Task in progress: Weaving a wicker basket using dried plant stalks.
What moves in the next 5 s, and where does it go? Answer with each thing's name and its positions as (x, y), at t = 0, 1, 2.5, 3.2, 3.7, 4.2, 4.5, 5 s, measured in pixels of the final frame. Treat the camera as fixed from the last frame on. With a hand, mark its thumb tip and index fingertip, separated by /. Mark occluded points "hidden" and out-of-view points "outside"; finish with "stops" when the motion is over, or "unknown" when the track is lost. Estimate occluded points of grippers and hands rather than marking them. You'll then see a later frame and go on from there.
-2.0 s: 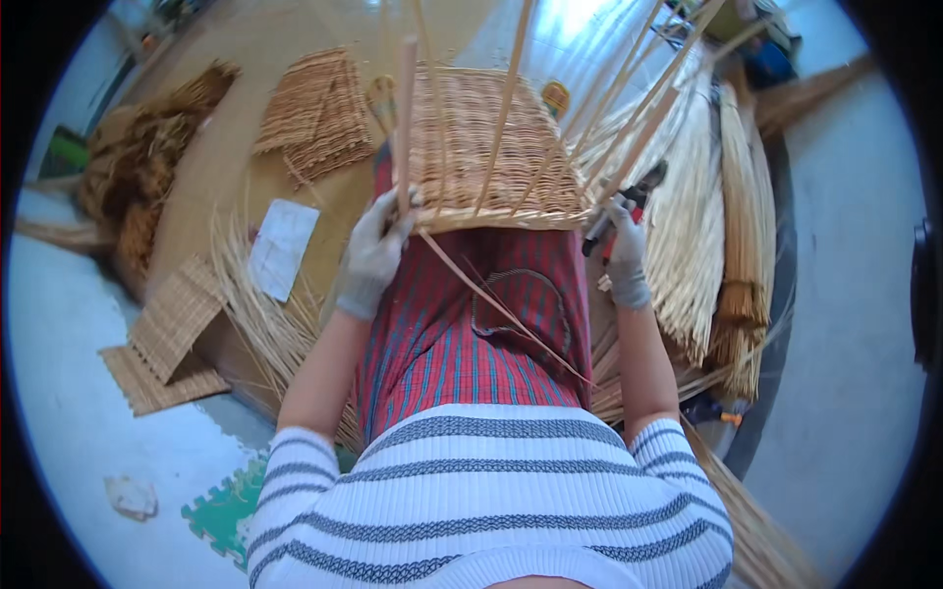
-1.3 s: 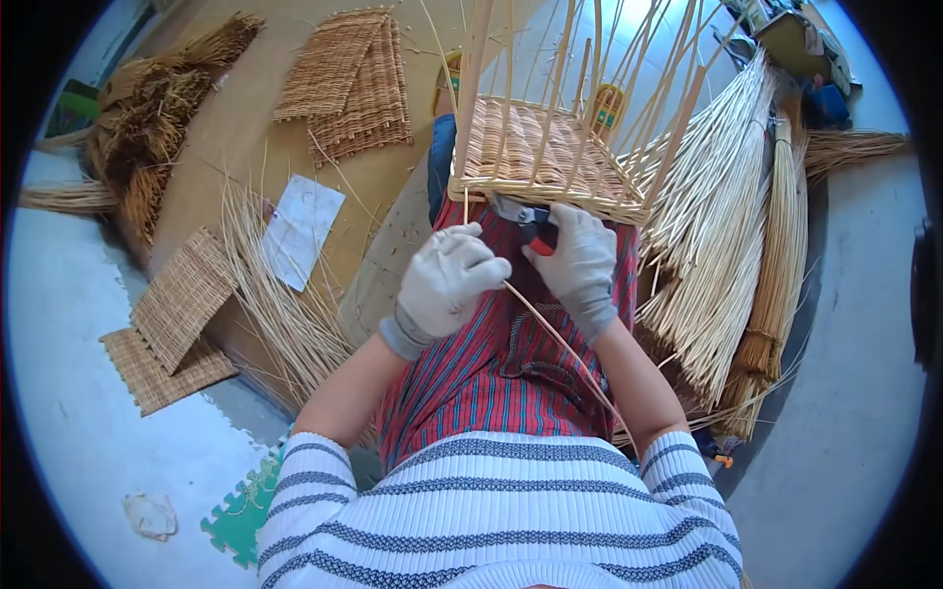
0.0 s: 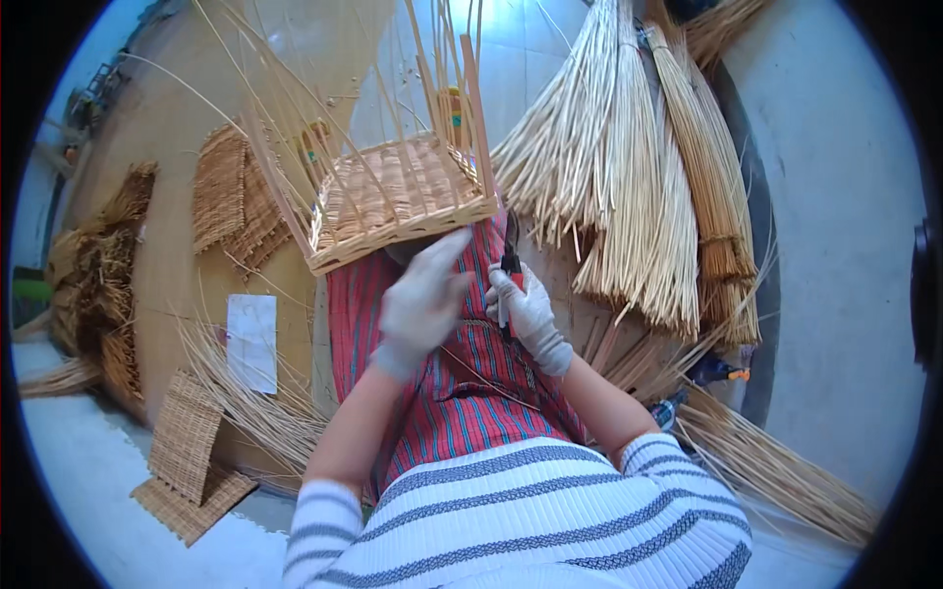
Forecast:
unfinished wicker basket: (398, 199) (392, 221) (403, 189) (391, 171) (391, 171) (404, 178) (388, 188) (387, 238)
red-handled pruning shears: (510, 265) (536, 184) (533, 188) (473, 187) (358, 226) (551, 109) (557, 143) (583, 198)
thin wicker offcuts: hidden (422, 289) (403, 239) (484, 288) (409, 338) hidden hidden hidden
left hand: (459, 278)/(461, 232) (266, 286)/(247, 278) (508, 224)/(518, 205) (493, 293)/(483, 280) (423, 338)/(406, 322) (266, 432)/(246, 431) (305, 334)/(295, 318) (436, 349)/(413, 321)
right hand: (495, 272)/(496, 271) (518, 191)/(515, 192) (526, 199)/(526, 181) (482, 197)/(491, 167) (379, 235)/(370, 199) (567, 84)/(568, 92) (546, 155)/(543, 166) (567, 194)/(555, 178)

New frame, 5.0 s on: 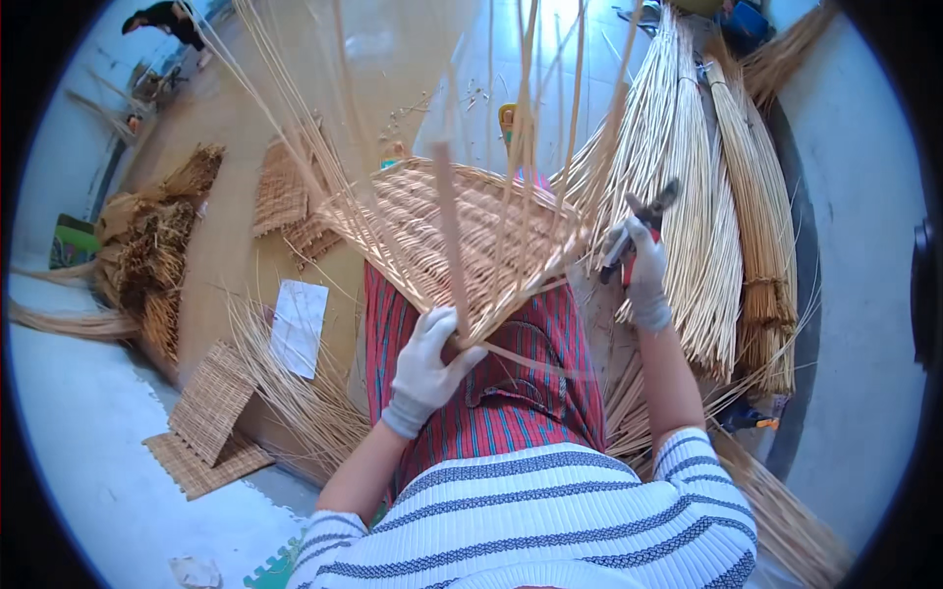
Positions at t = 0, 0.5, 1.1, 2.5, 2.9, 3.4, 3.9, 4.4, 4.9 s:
unfinished wicker basket: (454, 239) (479, 220) (463, 216) (475, 214) (475, 214) (475, 214) (475, 214) (432, 212) (419, 241)
red-handled pruning shears: (639, 228) (616, 229) (557, 231) (472, 281) (416, 280) (490, 290) hidden hidden hidden
bunch of strip and wicker offcuts: (530, 362) (530, 362) (478, 269) (448, 351) (409, 324) (314, 345) hidden hidden hidden
left hand: (483, 350)/(466, 320) (410, 295)/(394, 257) (530, 311)/(531, 305) (503, 378)/(514, 352) (493, 346)/(483, 314) (313, 359)/(304, 339) (517, 305)/(519, 267) (540, 208)/(532, 191) (292, 343)/(292, 331)
right hand: (626, 223)/(616, 207) (596, 227)/(588, 234) (561, 250)/(586, 207) (500, 300)/(504, 258) (455, 301)/(458, 267) (517, 310)/(517, 273) (571, 358)/(583, 356) (589, 330)/(587, 323) (558, 188)/(565, 186)

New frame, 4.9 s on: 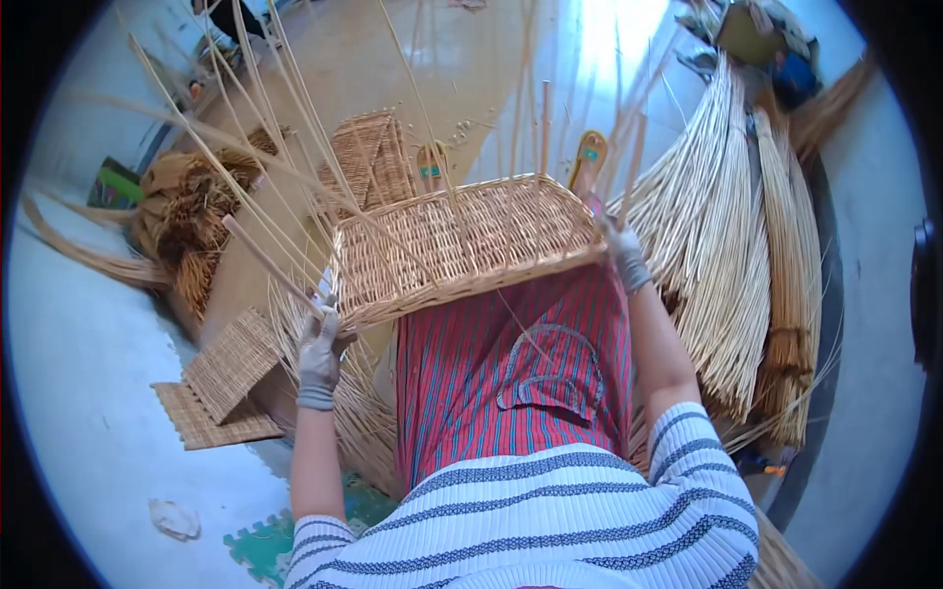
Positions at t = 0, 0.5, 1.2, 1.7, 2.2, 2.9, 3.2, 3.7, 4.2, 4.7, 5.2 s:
unfinished wicker basket: (464, 246) (499, 235) (497, 232) (489, 229) (489, 229) (489, 229) (489, 229) (481, 238) (491, 231) (491, 229) (478, 234)
long wicker stalk: hidden hidden hidden (663, 244) (341, 236) (693, 220) (670, 211) (588, 165) (637, 204) (612, 157) (597, 165)
left hand: (330, 316)/(331, 305) (350, 257)/(355, 255) (336, 238)/(308, 237) (509, 269)/(513, 260) (374, 189)/(385, 195) (520, 257)/(517, 261) (577, 239)/(564, 215) (570, 228)/(568, 239) (594, 248)/(606, 216) (593, 230)/(592, 215) (593, 210)/(593, 211)
right hand: (600, 213)/(607, 213) (632, 237)/(634, 229) (598, 232)/(614, 222) (663, 252)/(656, 248) (524, 363)/(513, 355) (689, 225)/(687, 219) (668, 220)/(664, 214) (576, 156)/(592, 114) (660, 210)/(641, 196) (602, 181)/(587, 171) (571, 176)/(570, 178)

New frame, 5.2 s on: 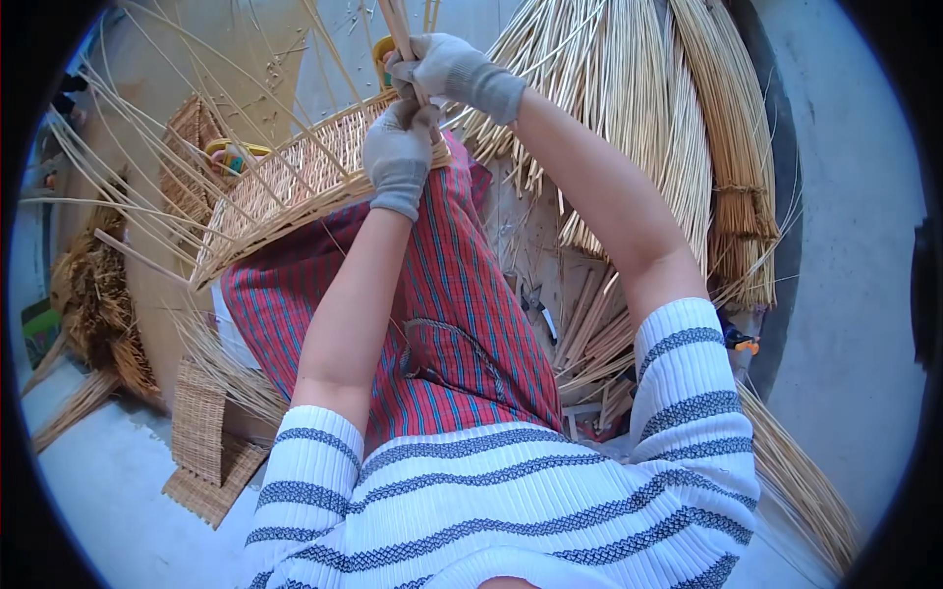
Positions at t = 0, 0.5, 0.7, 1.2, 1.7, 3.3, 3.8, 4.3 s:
unfinished wicker basket: (309, 184) (313, 179) (314, 179) (319, 179) (300, 188) (302, 186) (302, 180) (328, 162)
long wicker stalk: (429, 37) (539, 72) (529, 65) (561, 72) (228, 264) (147, 231) (215, 139) (215, 139)
left hand: (430, 105)/(432, 104) (424, 163)/(417, 98) (431, 162)/(436, 101) (433, 155)/(437, 103) (389, 147)/(391, 121) (321, 165)/(296, 133) (318, 232)/(300, 199) (328, 213)/(309, 189)
right hand: (384, 71)/(388, 71) (529, 70)/(520, 70) (536, 78)/(488, 71) (562, 82)/(514, 104) (377, 134)/(379, 102) (398, 114)/(406, 97) (438, 200)/(440, 205) (513, 137)/(523, 145)

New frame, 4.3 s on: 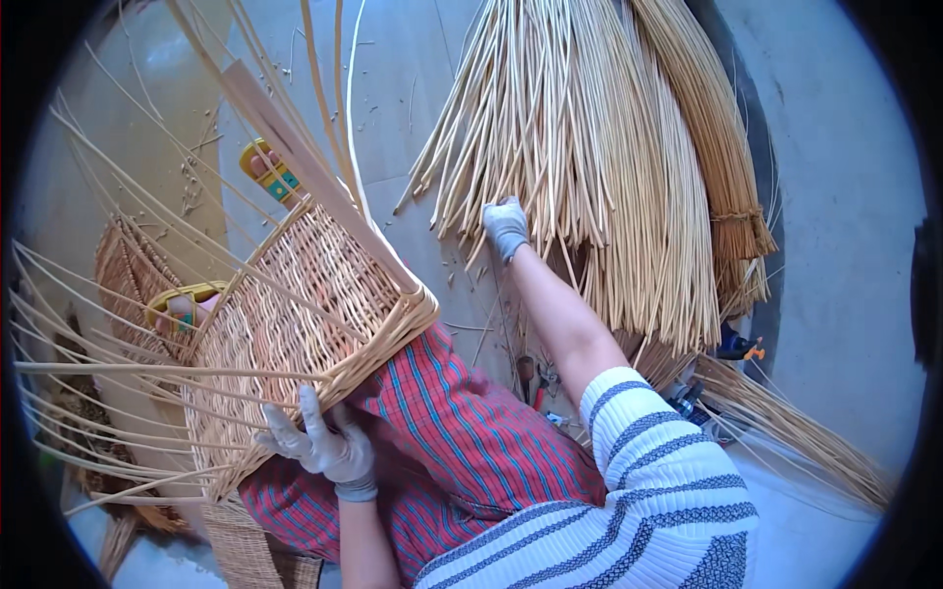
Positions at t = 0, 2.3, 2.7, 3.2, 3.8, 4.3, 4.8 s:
unfinished wicker basket: (302, 331) (295, 334) (305, 327) (297, 361) (303, 378) stops
handful of wicker stalks: (504, 169) (484, 177) (468, 166) (548, 190) outside hidden (390, 360)
left hand: (331, 402)/(300, 388) (328, 397)/(306, 384) (327, 399)/(306, 388) (354, 419)/(316, 392) outside unknown
right hand: (487, 201)/(499, 205) (467, 189)/(465, 195) (438, 177)/(439, 184) (536, 220)/(534, 231) outside (451, 412)/(435, 377) (563, 196)/(568, 201)

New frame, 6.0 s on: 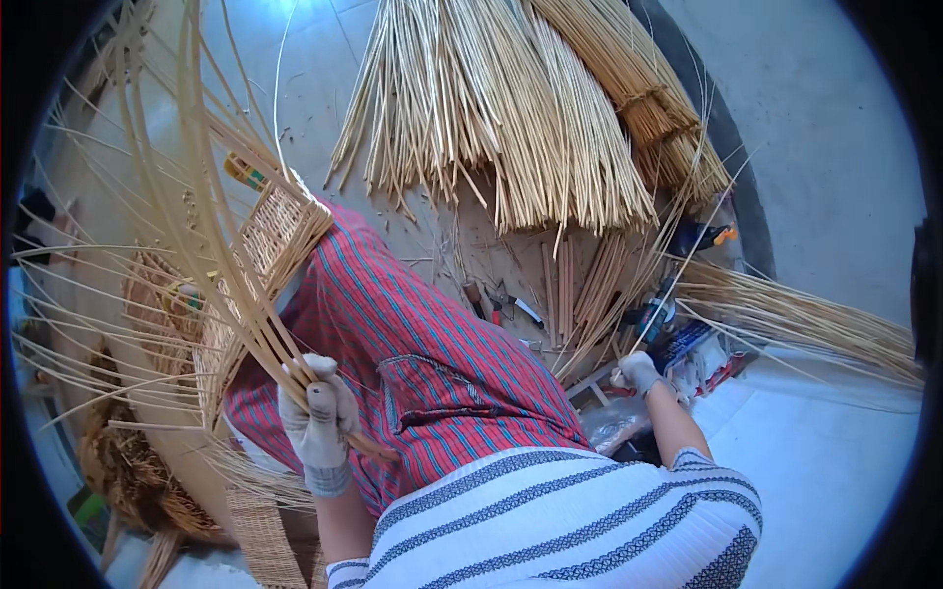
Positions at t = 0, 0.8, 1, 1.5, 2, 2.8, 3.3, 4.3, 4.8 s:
handful of wicker stalks: (243, 309) (293, 260) (300, 255) (304, 252) (298, 263) (323, 243) (321, 241) (326, 249) (325, 247)
few wicker stalks: hidden hidden hidden hidden hidden (394, 147) (437, 126) (443, 103) (436, 98)
left hand: (315, 386)/(325, 357) (339, 323)/(344, 314) (342, 309)/(347, 304) (343, 306)/(350, 300) (353, 302)/(358, 295) (363, 303)/(365, 295) (359, 300)/(362, 290) (364, 302)/(368, 293) (362, 303)/(369, 294)
right hand: (624, 363)/(629, 366) (503, 139)/(516, 136) (507, 131)/(522, 130) (479, 152)/(502, 154) (503, 156)/(507, 159) (375, 167)/(393, 166) (424, 161)/(423, 165) (427, 143)/(438, 143) (417, 137)/(423, 144)

